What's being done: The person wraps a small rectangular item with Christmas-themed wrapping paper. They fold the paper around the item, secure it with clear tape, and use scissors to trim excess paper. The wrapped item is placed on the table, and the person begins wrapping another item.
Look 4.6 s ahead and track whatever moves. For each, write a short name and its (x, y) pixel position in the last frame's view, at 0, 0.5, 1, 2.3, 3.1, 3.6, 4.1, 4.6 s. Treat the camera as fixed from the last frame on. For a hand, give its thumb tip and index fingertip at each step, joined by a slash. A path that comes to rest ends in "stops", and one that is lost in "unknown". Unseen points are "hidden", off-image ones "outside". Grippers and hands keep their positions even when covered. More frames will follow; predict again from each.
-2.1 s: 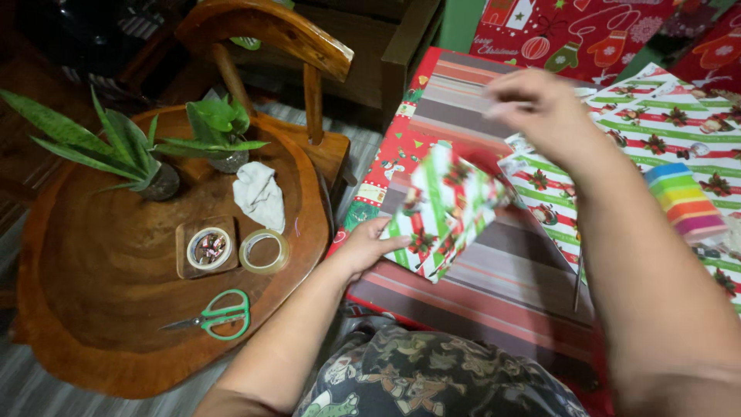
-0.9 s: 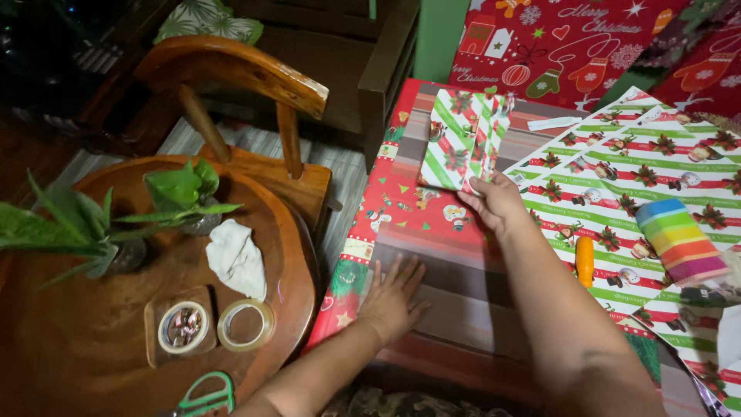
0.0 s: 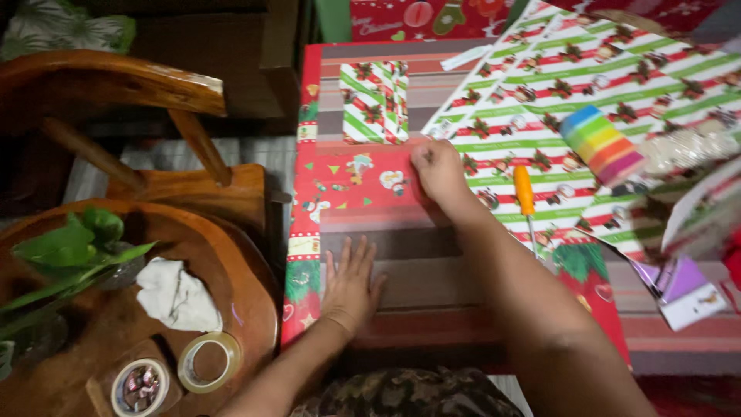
large sheet of striped wrapping paper: (648, 162) (648, 162) (648, 162) (648, 162) outside outside stops
orange-handled screwdriver: (527, 208) (524, 202) (554, 198) (627, 228) stops
purple body scrubber package: (678, 287) (678, 287) (678, 287) (678, 287) (678, 287) (650, 282) (718, 271) outside
left hand: (383, 278)/(371, 244) (380, 275)/(369, 242) (487, 246)/(491, 208) (527, 240)/(531, 214) (530, 242)/(534, 215) (527, 241)/(532, 216) stops
right hand: (417, 155)/(422, 155) (516, 212)/(535, 197) (553, 209)/(551, 201) outside (670, 209)/(669, 205) (673, 254)/(704, 263) outside outside

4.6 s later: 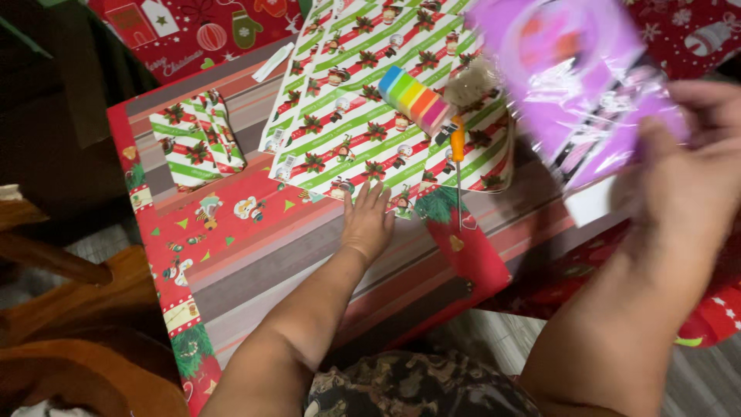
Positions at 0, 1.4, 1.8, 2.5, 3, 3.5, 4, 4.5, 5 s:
cut sheet of striped wrapping paper: (359, 104) (359, 104) (359, 104) (359, 104) (348, 109) (186, 118) (134, 334) (268, 218) (299, 275)
rainbow-striped pack: (416, 98) (416, 98) (416, 98) (544, 110) (486, 137) stops
purple body scrubber package: (573, 93) (517, 124) (524, 156) stops
left hand: (391, 215)/(388, 191) (512, 253)/(530, 225) (427, 223)/(439, 195) (388, 231)/(378, 200) (389, 227)/(383, 202) (271, 207)/(272, 161) (110, 347)/(150, 300) (185, 330)/(212, 288) (256, 392)/outside
right hand: (642, 127)/(670, 91) (533, 166)/(539, 148) (473, 135)/(508, 97) (526, 142)/(578, 118) (381, 151)/(405, 111) (353, 163)/(303, 122) (309, 289)/(265, 269) (383, 222)/(349, 210) (415, 314)/(388, 298)

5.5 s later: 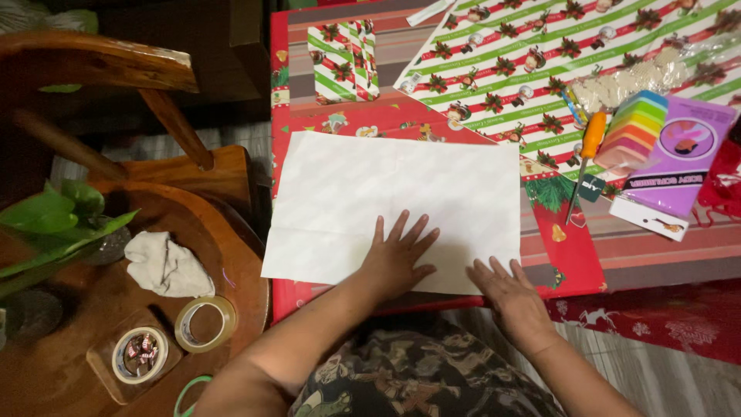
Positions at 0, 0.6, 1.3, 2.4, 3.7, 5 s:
left hand: (433, 272)/(435, 231) (446, 310)/(445, 255) (434, 281)/(443, 249) (285, 211)/(283, 215) (439, 276)/(437, 233) (382, 236)/(394, 200)
right hand: (497, 294)/(471, 266) (530, 235)/(515, 234) (492, 299)/(475, 249) (509, 211)/(520, 216) (503, 205)/(519, 212) (514, 231)/(513, 216)

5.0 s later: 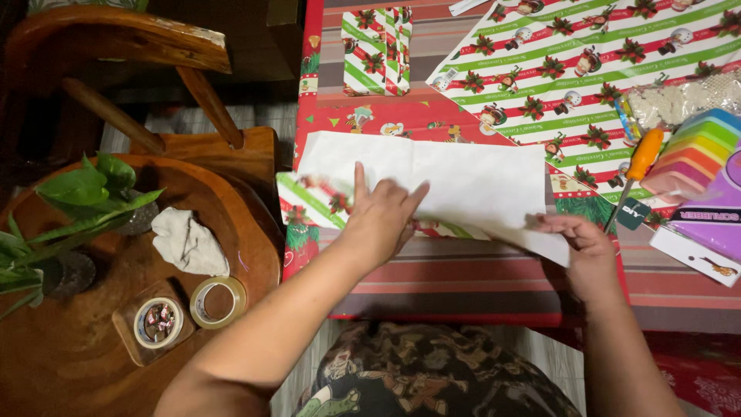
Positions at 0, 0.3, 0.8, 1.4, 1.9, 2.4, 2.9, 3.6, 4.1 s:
cut sheet of striped wrapping paper: (423, 191) (416, 209) (420, 189) (431, 193) (404, 197) (400, 202) (418, 197) (439, 217) (450, 214)
left hand: (405, 229)/(422, 193) (418, 304)/(421, 263) (475, 253)/(471, 207) (503, 233)/(498, 187) (478, 229)/(484, 203) (338, 205)/(299, 188) (333, 205)/(320, 207) (332, 216)/(312, 211) (348, 207)/(335, 195)
right hand: (547, 237)/(549, 221) (559, 241)/(547, 237) (528, 213)/(544, 185) (539, 238)/(545, 229) (473, 238)/(496, 191) (437, 239)/(455, 193) (482, 231)/(489, 183) (567, 234)/(581, 219) (396, 244)/(402, 205)

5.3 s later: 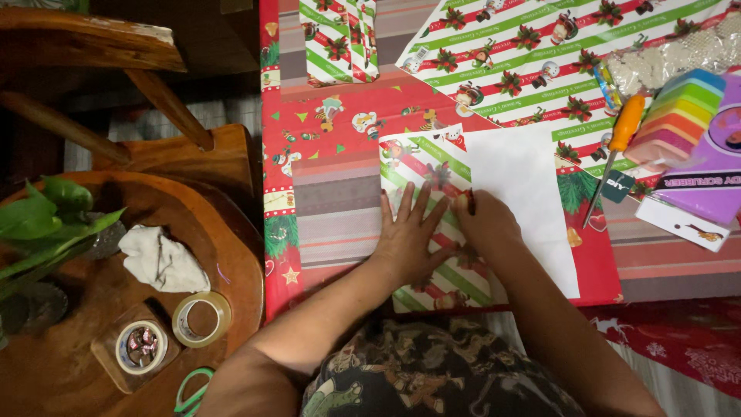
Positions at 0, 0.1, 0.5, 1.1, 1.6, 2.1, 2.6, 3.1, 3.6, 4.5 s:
cut sheet of striped wrapping paper: (472, 214) (475, 215) (482, 214) (468, 190) (454, 184) (460, 185) (451, 188) (439, 188) (430, 213) (437, 215)
left hand: (455, 252)/(446, 196) (453, 252)/(444, 197) (451, 249)/(442, 196) (365, 167)/(363, 152) (360, 201)/(352, 176) (363, 205)/(355, 170) (477, 254)/(473, 199) (476, 263)/(469, 198) (474, 264)/(466, 201) (342, 166)/(325, 141)
right hand: (452, 202)/(468, 204) (459, 202)/(471, 211) (456, 208)/(472, 210) (456, 205)/(457, 192) (467, 198)/(469, 186) (479, 198)/(498, 204) (487, 182)/(505, 175) (486, 143)/(500, 119) (497, 199)/(506, 188) (474, 265)/(458, 231)

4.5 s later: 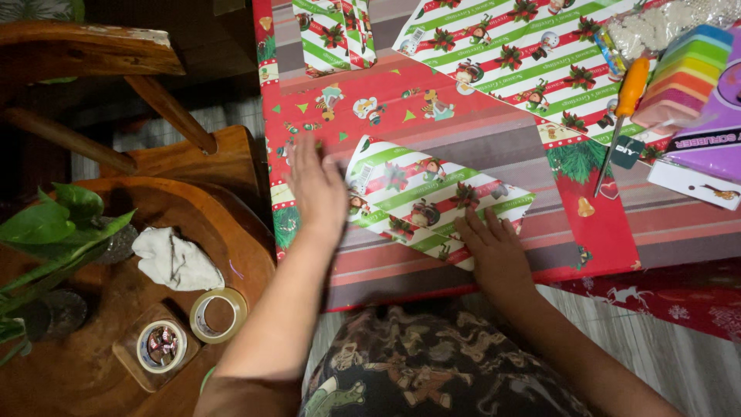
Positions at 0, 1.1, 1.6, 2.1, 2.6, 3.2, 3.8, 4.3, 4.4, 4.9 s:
cut sheet of striped wrapping paper: (437, 203) (430, 210) (434, 202) (423, 232) (437, 229) (446, 217) (442, 217) (445, 220) (448, 218) (449, 179)
left hand: (337, 159)/(319, 135) (366, 180)/(342, 158) (353, 220)/(357, 210) (348, 241)/(342, 243) (361, 215)/(368, 205) (372, 190)/(371, 199) (370, 191)/(358, 181) (372, 190)/(363, 187) (376, 183)/(370, 186) (370, 152)/(365, 149)
right hand: (478, 251)/(460, 218) (502, 213)/(491, 192) (532, 194)/(510, 173) (489, 246)/(470, 213) (483, 266)/(477, 260) (538, 267)/(514, 236) (513, 238)/(523, 241) (516, 257)/(542, 211) (514, 249)/(536, 210) (525, 183)/(517, 200)

